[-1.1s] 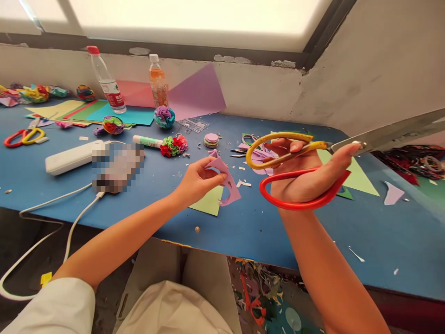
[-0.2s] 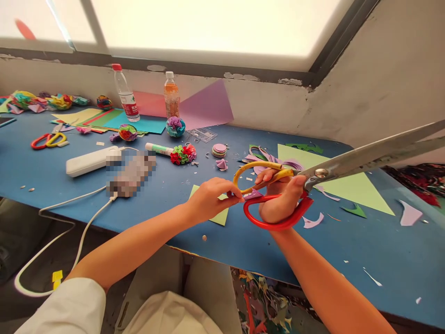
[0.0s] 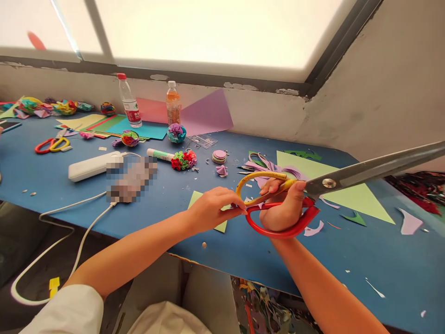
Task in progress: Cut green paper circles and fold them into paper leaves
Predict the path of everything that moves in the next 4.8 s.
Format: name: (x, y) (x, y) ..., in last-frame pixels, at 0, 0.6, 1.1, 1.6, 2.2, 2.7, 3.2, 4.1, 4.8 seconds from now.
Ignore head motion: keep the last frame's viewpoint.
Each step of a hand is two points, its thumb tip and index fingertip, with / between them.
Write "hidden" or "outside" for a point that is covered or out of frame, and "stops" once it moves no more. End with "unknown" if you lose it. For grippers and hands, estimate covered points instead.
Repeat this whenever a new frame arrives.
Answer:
large scissors with red and yellow handles: (306, 191) (340, 189) (327, 188) (328, 184) (320, 187) (331, 183) outside (366, 178) (353, 177)
folded purple paper offcut: (243, 206) (250, 202) (250, 203) (247, 202) (240, 208) (252, 206) (253, 190) (251, 180) (251, 178)
left hand: (247, 210)/(243, 210) (238, 206)/(241, 207) (238, 206)/(241, 208) (240, 210)/(245, 210) (241, 211)/(245, 212) (245, 211)/(250, 216) (243, 203)/(243, 206) (244, 197)/(243, 201) (243, 196)/(243, 200)
right hand: (309, 181)/(274, 194) (348, 171)/(311, 184) (338, 180)/(289, 189) (342, 174)/(293, 187) (328, 176)/(283, 190) (340, 170)/(294, 185) outside/(410, 181) (392, 170)/(317, 176) (379, 164)/(312, 174)

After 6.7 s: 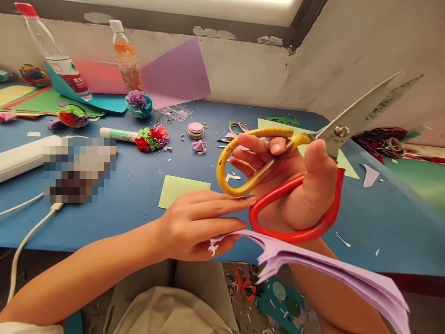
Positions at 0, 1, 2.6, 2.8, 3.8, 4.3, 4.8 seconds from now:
large scissors with red and yellow handles: (317, 148) (309, 151) (395, 148) (362, 137) (293, 134) (289, 146) (287, 151)
folded purple paper offcut: (306, 260) (244, 214) (195, 169) (182, 135) (170, 134) stops
folded light green paper: (184, 194) (184, 194) (184, 194) (184, 194) (184, 194) (179, 200) (175, 199)
left hand: (238, 232)/(248, 234) (225, 197)/(215, 203) (220, 202)/(217, 210) (200, 167)/(185, 179) (186, 150)/(179, 146) (187, 195)/(193, 175) (218, 230)/(214, 188)
right hand: (321, 125)/(281, 154) (323, 134)/(274, 149) (400, 121)/(325, 137) (344, 112)/(306, 127) (279, 137)/(303, 140) (274, 149)/(284, 151) (223, 146)/(221, 145)

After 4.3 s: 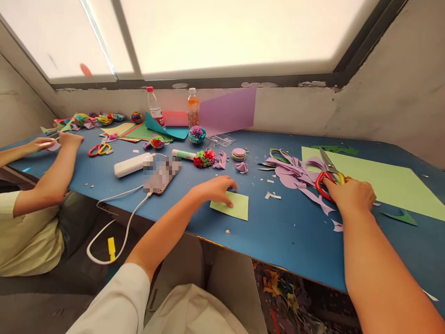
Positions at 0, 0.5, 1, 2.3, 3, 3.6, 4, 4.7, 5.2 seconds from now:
folded light green paper: (231, 205) (228, 203) (221, 199) (216, 210) (215, 202) (228, 206) (225, 205) stops
blue and silver drawing compass: (268, 166) (268, 166) (268, 166) (258, 170) (253, 184) (241, 179) (228, 185) (228, 182) (223, 186)
left hand: (233, 205)/(237, 191) (260, 237)/(255, 205) (249, 220)/(254, 212) (204, 230)/(229, 233) (218, 225)/(221, 221) (220, 222)/(226, 218) stops
right hand: (318, 179)/(330, 182) (265, 170)/(263, 170) (223, 183)/(226, 183) (258, 171)/(257, 169) (267, 181)/(261, 182) (259, 171)/(251, 172) (239, 175)/(232, 178) (236, 172)/(230, 174) (235, 172)/(227, 177)

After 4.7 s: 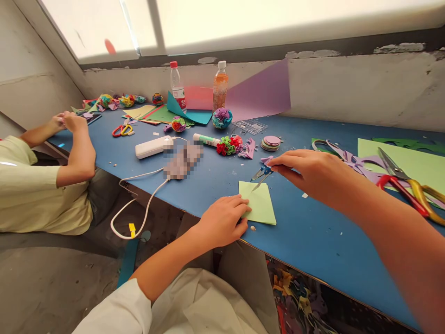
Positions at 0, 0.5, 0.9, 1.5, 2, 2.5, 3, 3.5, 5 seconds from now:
blue and silver drawing compass: (261, 175) (255, 179) (252, 182) (262, 177) (265, 186) (256, 187) (271, 185) (263, 176) (275, 186)
right hand: (276, 163)/(265, 166) (275, 163)/(262, 169) (260, 165)/(254, 174) (276, 154)/(273, 166) (268, 167)/(275, 176) (264, 171)/(270, 181) (280, 163)/(279, 174) (260, 159)/(258, 167) (268, 171)/(257, 175)

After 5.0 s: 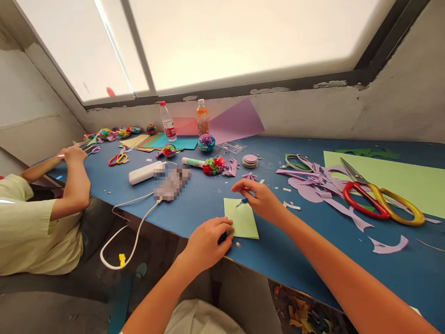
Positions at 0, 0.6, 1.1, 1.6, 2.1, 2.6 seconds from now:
blue and silver drawing compass: (243, 201) (239, 203) (232, 204) (243, 198) (250, 202) (239, 204)
left hand: (230, 235)/(236, 234) (239, 208)/(238, 201) (237, 203)/(239, 203) (230, 230)/(230, 210) (240, 226)/(229, 213) (241, 235)/(228, 210)
right hand: (240, 188)/(233, 192) (239, 190)/(230, 192) (233, 198)/(226, 200) (246, 188)/(244, 185) (246, 184)/(245, 179) (239, 191)/(242, 190)

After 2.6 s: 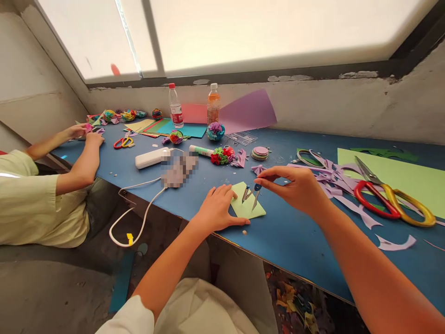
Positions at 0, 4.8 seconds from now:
large scissors with red and yellow handles: (382, 191) (413, 148)
folded light green paper: (247, 202) (229, 183)
blue and silver drawing compass: (253, 193) (279, 172)
left hand: (250, 223)/(237, 199) (227, 198)/(222, 188)
right hand: (255, 180)/(257, 180) (380, 156)/(393, 161)

